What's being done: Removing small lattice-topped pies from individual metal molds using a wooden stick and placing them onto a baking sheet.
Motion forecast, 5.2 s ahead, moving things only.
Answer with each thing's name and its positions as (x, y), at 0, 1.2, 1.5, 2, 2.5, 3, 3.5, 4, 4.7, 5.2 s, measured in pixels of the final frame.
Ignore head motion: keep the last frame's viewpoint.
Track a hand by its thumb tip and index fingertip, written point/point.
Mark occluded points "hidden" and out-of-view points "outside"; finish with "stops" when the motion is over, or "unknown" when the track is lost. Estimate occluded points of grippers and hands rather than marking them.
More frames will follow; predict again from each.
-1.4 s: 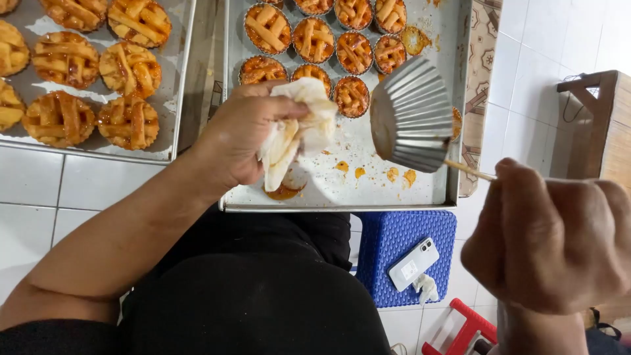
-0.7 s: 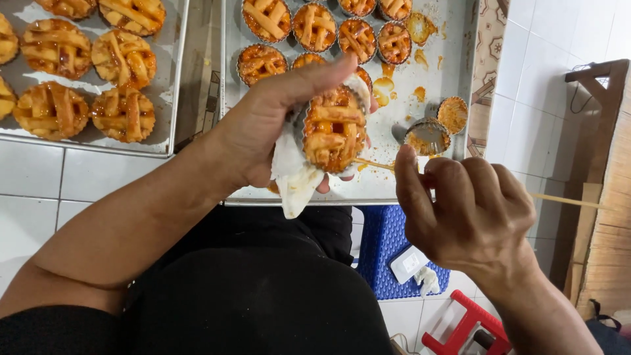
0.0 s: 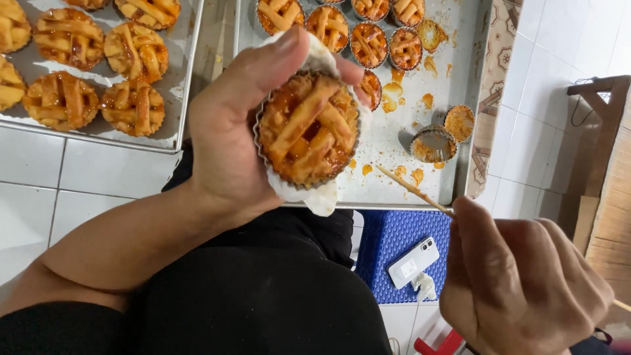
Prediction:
lattice pie in fluted metal mold: (309, 129) (327, 177) (313, 183) (314, 177) (318, 175) (323, 156) (373, 155) (391, 173) (400, 188) (398, 189)
crumpled white tissue: (308, 189) (298, 115) (296, 106) (293, 106) (305, 107) (313, 89) (354, 100) (376, 123) (388, 128) (394, 123)
thin wooden skewer: (444, 208) (415, 222) (421, 224) (418, 226) (400, 218) (479, 214) (534, 220) (500, 206) (483, 229) (471, 225)
left hand: (296, 44)/(331, 68) (351, 129)/(365, 124) (369, 139)/(366, 142) (367, 140)/(346, 174) (364, 153)/(362, 151) (359, 116)/(313, 89) (396, 98)/(400, 116) (411, 129)/(415, 138) (424, 134)/(427, 155) (418, 137)/(418, 158)
right hand: (460, 207)/(463, 202) (449, 230)/(431, 223) (474, 219)/(447, 242) (479, 233)/(440, 241) (419, 220)/(416, 213) (398, 187)/(416, 150) (568, 241)/(587, 202) outside/(624, 259) outside/(599, 312) outside/(584, 318)

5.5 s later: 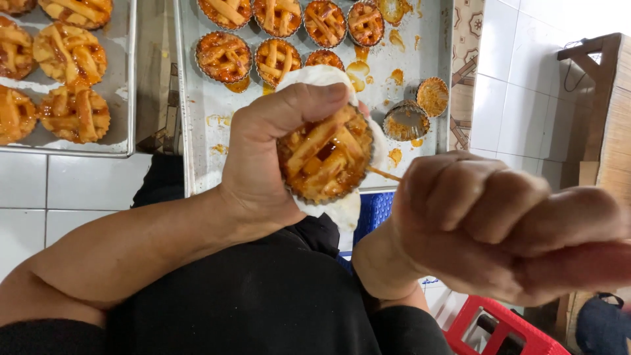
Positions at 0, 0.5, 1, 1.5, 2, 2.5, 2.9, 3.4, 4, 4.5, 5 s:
lattice pie in fluted metal mold: (325, 154) (313, 171) (301, 152) (294, 149) (315, 173) (315, 178) (299, 157) (282, 130) (297, 169) (297, 173) (284, 188)
crumpled white tissue: (315, 81) (306, 97) (287, 80) (280, 77) (297, 91) (298, 91) (286, 71) (280, 50) (275, 77) (281, 76) (250, 92)
thin wooden skewer: (392, 177) (383, 185) (383, 133) (384, 90) (432, 222) (405, 217) (382, 189) (445, 204) (404, 196) (431, 216) (418, 241)
left hand: (335, 96)/(335, 114) (348, 126)/(363, 133) (321, 100)/(307, 132) (296, 84)/(339, 100) (319, 113)/(346, 139) (323, 113)/(351, 143) (289, 110)/(306, 111) (270, 91)/(277, 104) (299, 109)/(331, 121) (303, 123)/(315, 153) (300, 130)/(343, 129)
right hand: outside/(532, 253) (601, 267)/(529, 260) (403, 203)/(461, 191) (383, 128)/(360, 130) (595, 311)/(564, 304) (529, 300)/(544, 311) outside/(543, 259) (613, 335)/(561, 304) (583, 325)/(551, 303) outside/(563, 330) (531, 346)/(580, 330)

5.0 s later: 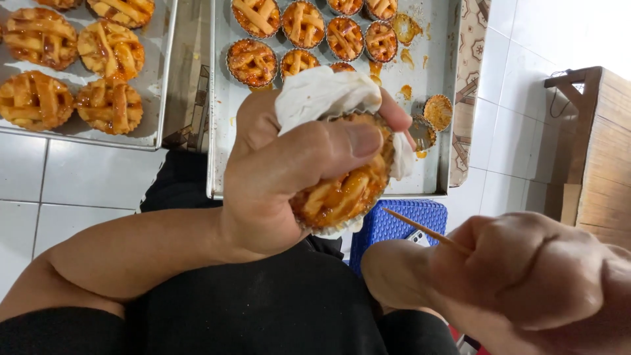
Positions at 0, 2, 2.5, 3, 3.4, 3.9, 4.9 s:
lattice pie in fluted metal mold: (343, 177) (334, 162) (318, 166) (324, 155) (334, 160) (325, 155) (337, 147)
crumpled white tissue: (323, 95) (304, 79) (287, 78) (296, 70) (305, 77) (300, 71) (302, 64)
thin wooden skewer: (440, 238) (433, 212) (425, 220) (424, 214) (426, 227) (403, 211) (431, 235)
left hand: (367, 128)/(396, 131) (336, 114)/(373, 117) (314, 127)/(341, 154) (306, 112)/(327, 137) (324, 129)/(352, 141) (307, 122)/(329, 128) (320, 113)/(350, 119)
right hand: (546, 325)/(583, 318) (569, 300)/(595, 297) (453, 266)/(561, 290) outside/(572, 312) (509, 298)/(583, 301) (606, 338)/(560, 303) (628, 346)/(582, 322)

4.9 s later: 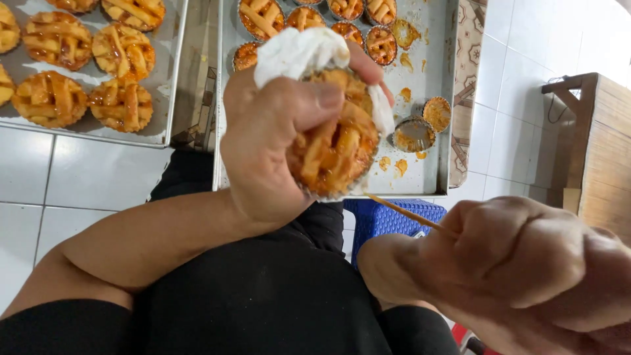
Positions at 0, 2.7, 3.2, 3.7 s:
lattice pie in fluted metal mold: (333, 134) (301, 156) (286, 108) (303, 151)
crumpled white tissue: (301, 56) (238, 77) (224, 27) (239, 83)
thin wooden skewer: (424, 221) (392, 237) (421, 261) (385, 242)
left hand: (318, 102)/(345, 108) (278, 101)/(342, 82) (280, 86)/(309, 66) (287, 108)/(323, 78)
right hand: (605, 311)/(567, 298) (443, 285)/(473, 312) (384, 349)/(431, 342) (423, 269)/(434, 294)

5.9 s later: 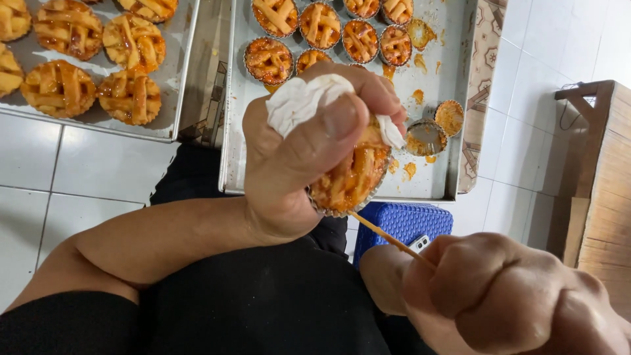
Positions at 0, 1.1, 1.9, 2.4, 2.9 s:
lattice pie in fluted metal mold: (350, 166) (352, 148) (316, 102) (323, 130) (320, 139)
crumpled white tissue: (306, 101) (300, 81) (326, 163) (253, 67) (247, 85)
thin wooden skewer: (400, 246) (371, 202) (431, 191) (401, 228) (414, 237)
left hand: (355, 108)/(378, 125) (339, 83)/(371, 95) (280, 8)/(333, 46) (305, 75)/(351, 56) (301, 98)/(350, 58)
right hand: (450, 291)/(506, 309) outside/(500, 303) (625, 321)/(612, 267) (430, 237)/(487, 295) (437, 299)/(510, 311)

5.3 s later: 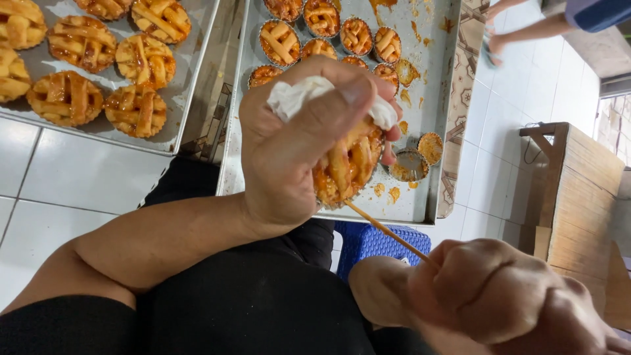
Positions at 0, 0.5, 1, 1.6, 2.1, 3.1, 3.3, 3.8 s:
lattice pie in fluted metal mold: (349, 158) (354, 167) (352, 176) (340, 143) (345, 164) (336, 139) (338, 151) (337, 145)
crumpled white tissue: (301, 97) (315, 105) (315, 116) (296, 81) (305, 102) (290, 79) (293, 95) (286, 90)
thin wooden skewer: (399, 240) (425, 259) (408, 245) (426, 248) (404, 236) (405, 235) (391, 231) (357, 209)
left hand: (352, 89)/(372, 114) (379, 105)/(391, 112) (372, 116)/(396, 106) (358, 81)/(376, 82) (366, 102)/(386, 90) (348, 79)/(366, 77) (353, 96)/(375, 82) (339, 78)/(360, 79)
right hand: (624, 322)/(546, 324) (526, 326)/(569, 345) (539, 340)/(553, 339) (485, 319)/(538, 327) (468, 353)/(545, 320) (478, 343)/(536, 336) (519, 343)/(521, 333) (539, 348)/(483, 326)

